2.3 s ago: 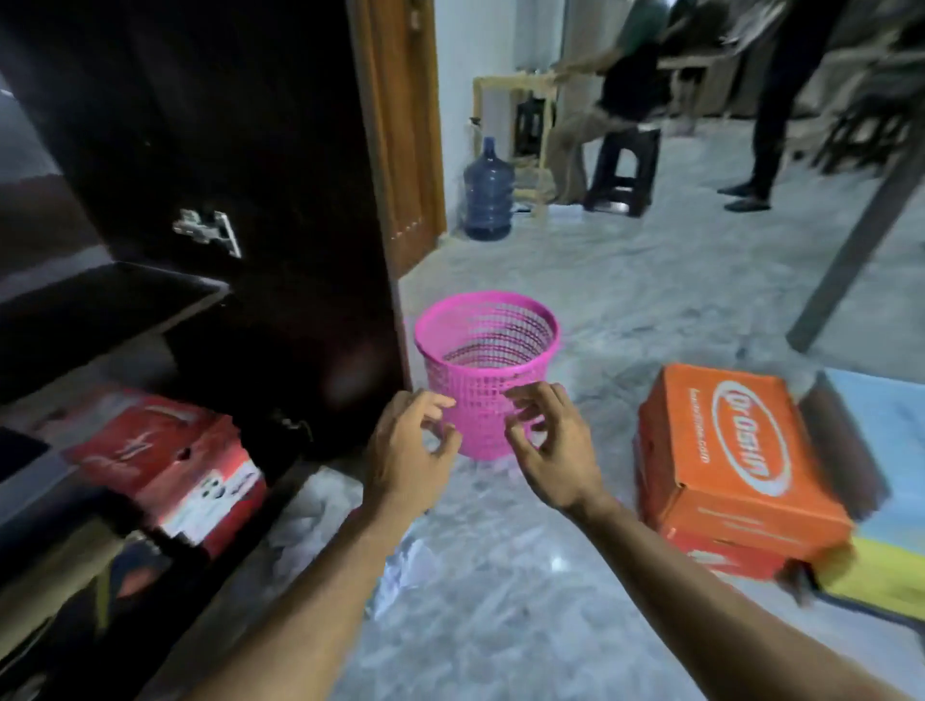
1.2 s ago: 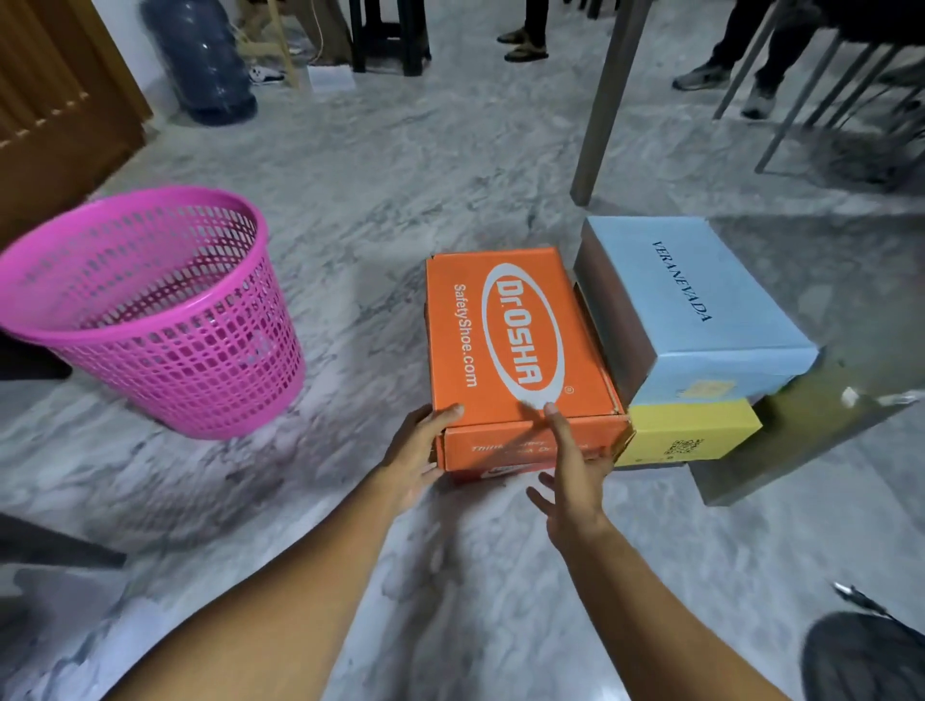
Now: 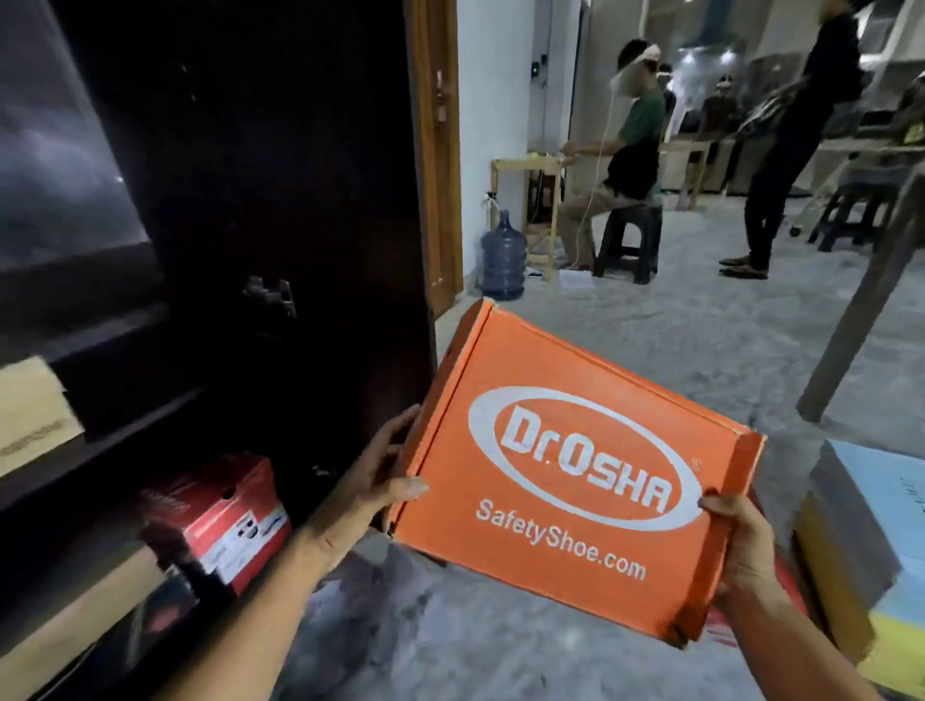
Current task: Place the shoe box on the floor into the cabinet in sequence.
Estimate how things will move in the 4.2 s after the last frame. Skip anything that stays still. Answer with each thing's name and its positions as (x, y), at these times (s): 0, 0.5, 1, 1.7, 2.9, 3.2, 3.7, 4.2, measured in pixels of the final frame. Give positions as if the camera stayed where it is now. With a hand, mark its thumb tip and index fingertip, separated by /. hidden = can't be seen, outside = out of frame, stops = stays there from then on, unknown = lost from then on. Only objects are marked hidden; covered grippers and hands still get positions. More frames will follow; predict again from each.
orange Dr.OSHA shoe box: (571, 470) (205, 391) outside outside hidden hidden hidden hidden
red Nike shoe box: (773, 593) (773, 593) (773, 593) (773, 593) (773, 593) (773, 593) (721, 536) (678, 570)
left hand: (429, 485)/(424, 412) (44, 482)/(100, 444) outside outside (526, 445)/(521, 424) (636, 536)/(625, 519) (689, 580)/(684, 541) (628, 531)/(588, 493)
right hand: (694, 505)/(674, 479) (431, 405)/(417, 381) (200, 298)/(187, 309) outside (585, 439)/(581, 430) (746, 554)/(748, 558) (720, 566)/(746, 620) (724, 609)/(737, 602)

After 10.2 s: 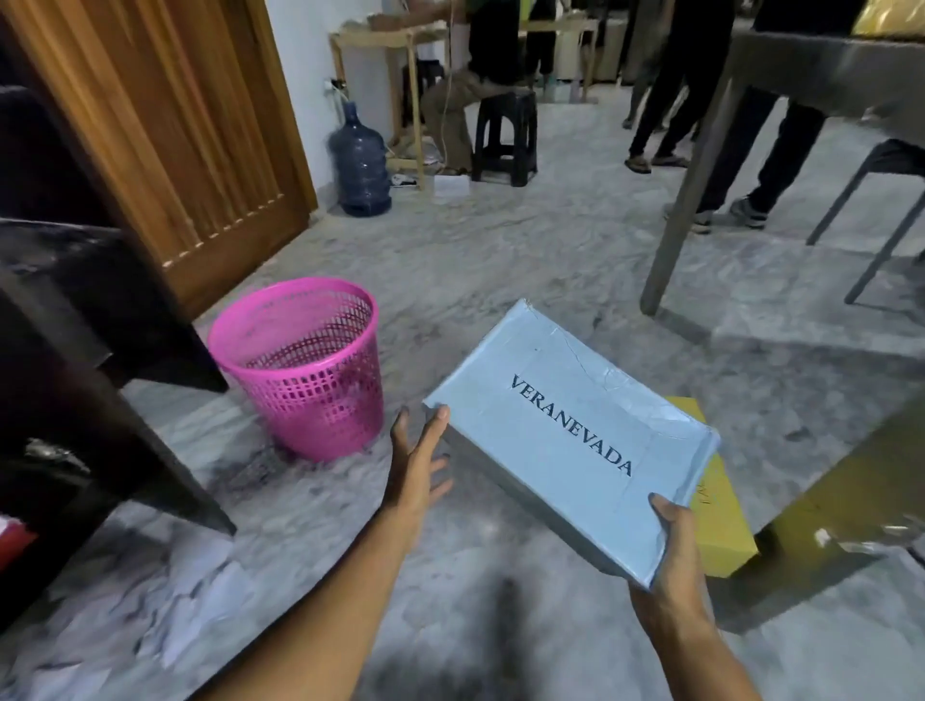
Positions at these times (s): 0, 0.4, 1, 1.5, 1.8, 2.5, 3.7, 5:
light blue Veranevada shoe box: (571, 434) (313, 451) outside outside outside outside stops
yellow Lace Lynelle shoe box: (718, 506) (718, 506) hidden hidden hidden hidden (648, 479) (113, 511)
left hand: (447, 411)/(416, 407) (151, 517)/(182, 466) outside outside outside outside (602, 501)/(581, 499) (97, 448)/(136, 423)

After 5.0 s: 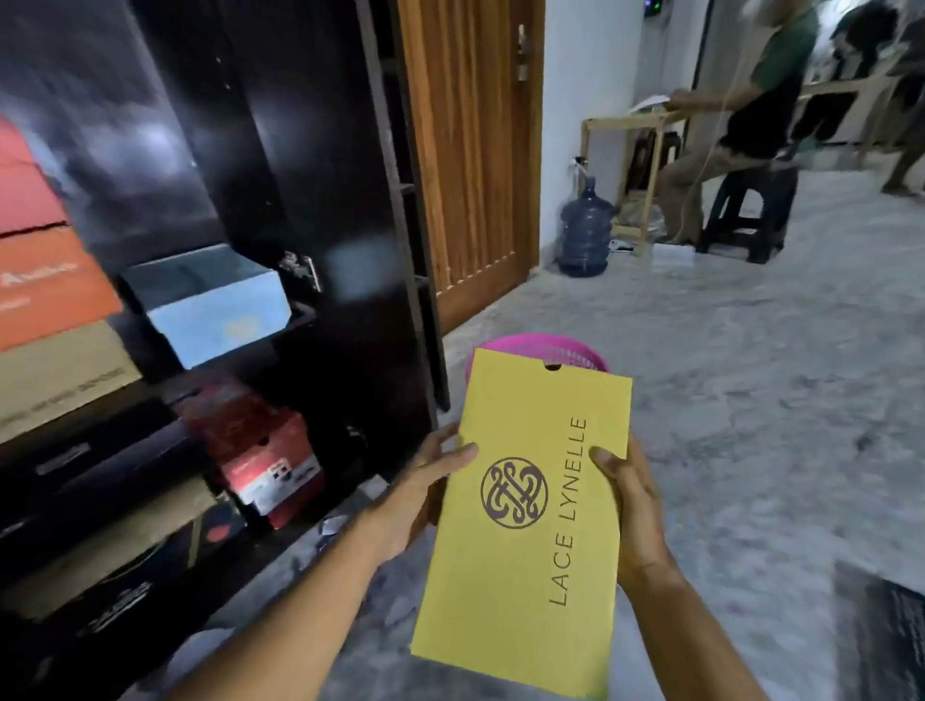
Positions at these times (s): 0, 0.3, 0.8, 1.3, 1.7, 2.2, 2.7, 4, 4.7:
yellow Lace Lynelle shoe box: (532, 513) (330, 450) (212, 295) (181, 250) (182, 242) (191, 259) stops
dark Skechers GoWalk shoe box: (885, 636) (885, 636) (885, 636) (885, 636) (885, 636) (885, 636) (885, 636) (835, 694) (592, 540)
left hand: (482, 456)/(475, 439) (264, 386)/(284, 390) (115, 225)/(128, 256) (161, 273)/(154, 238) (153, 266)/(146, 228) (297, 290)/(290, 256) (639, 487)/(639, 460) outside/(768, 695) (544, 465)/(539, 459)
right hand: (591, 464)/(585, 432) (384, 384)/(406, 344) (278, 310)/(268, 315) (211, 228)/(251, 241) (229, 265)/(259, 230) (333, 305)/(315, 283) (722, 500)/(711, 481) outside (609, 593)/(626, 515)

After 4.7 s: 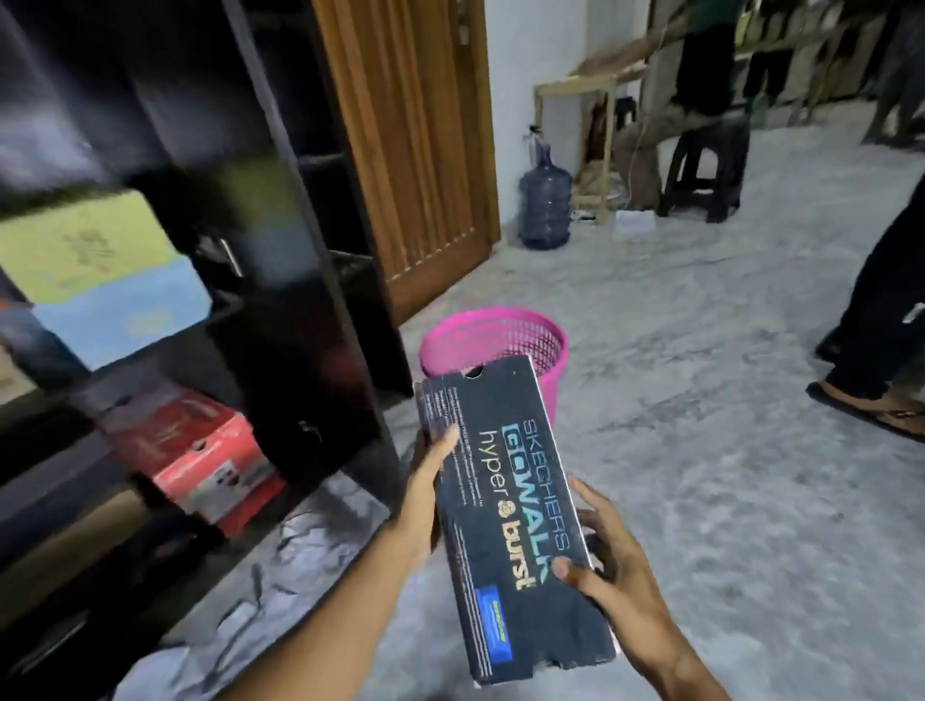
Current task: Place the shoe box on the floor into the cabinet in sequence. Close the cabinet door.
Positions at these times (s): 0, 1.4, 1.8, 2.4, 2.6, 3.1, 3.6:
dark Skechers GoWalk shoe box: (513, 513) outside outside outside stops
dark right-hinged cabinet door: (275, 260) (275, 260) (275, 260) (275, 260) (275, 260) (119, 41) outside
left hand: (475, 437)/(476, 432) outside outside (55, 139)/outside (48, 75)/outside outside unknown
right hand: (549, 567)/(569, 481) outside/(64, 136) outside/(7, 137) outside outside outside outside

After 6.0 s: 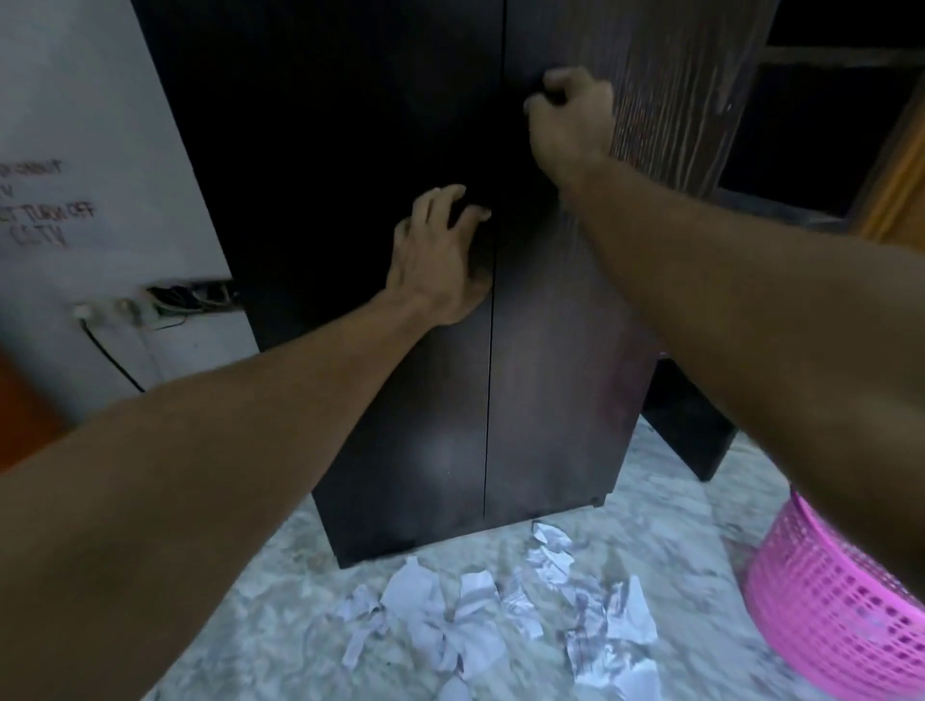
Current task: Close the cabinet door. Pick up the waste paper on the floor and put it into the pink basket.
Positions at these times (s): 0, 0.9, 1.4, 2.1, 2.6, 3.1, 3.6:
dark right-hinged cabinet door: (593, 275) (585, 288) (541, 448) stops
dark left-hinged cabinet door: (369, 246) (365, 279) (433, 482) stops
bunch of crumpled white paper: (470, 614) (470, 614) (470, 614) (506, 616) (520, 633) (620, 569) (867, 439)
bunch of crumpled white paper: (613, 643) (613, 643) (613, 643) (590, 626) (581, 624) (668, 580) outside
left hand: (484, 286)/(479, 220) (466, 361)/(469, 283) (560, 523)/(556, 479) (538, 638)/(521, 598) (531, 641)/(524, 634) (640, 579)/(625, 568) (861, 424)/(862, 438)
right hand: (527, 105)/(537, 96) (504, 311)/(518, 264) (584, 502)/(604, 451) (574, 647)/(582, 613) (580, 637)/(585, 630) (646, 584)/(654, 580) outside

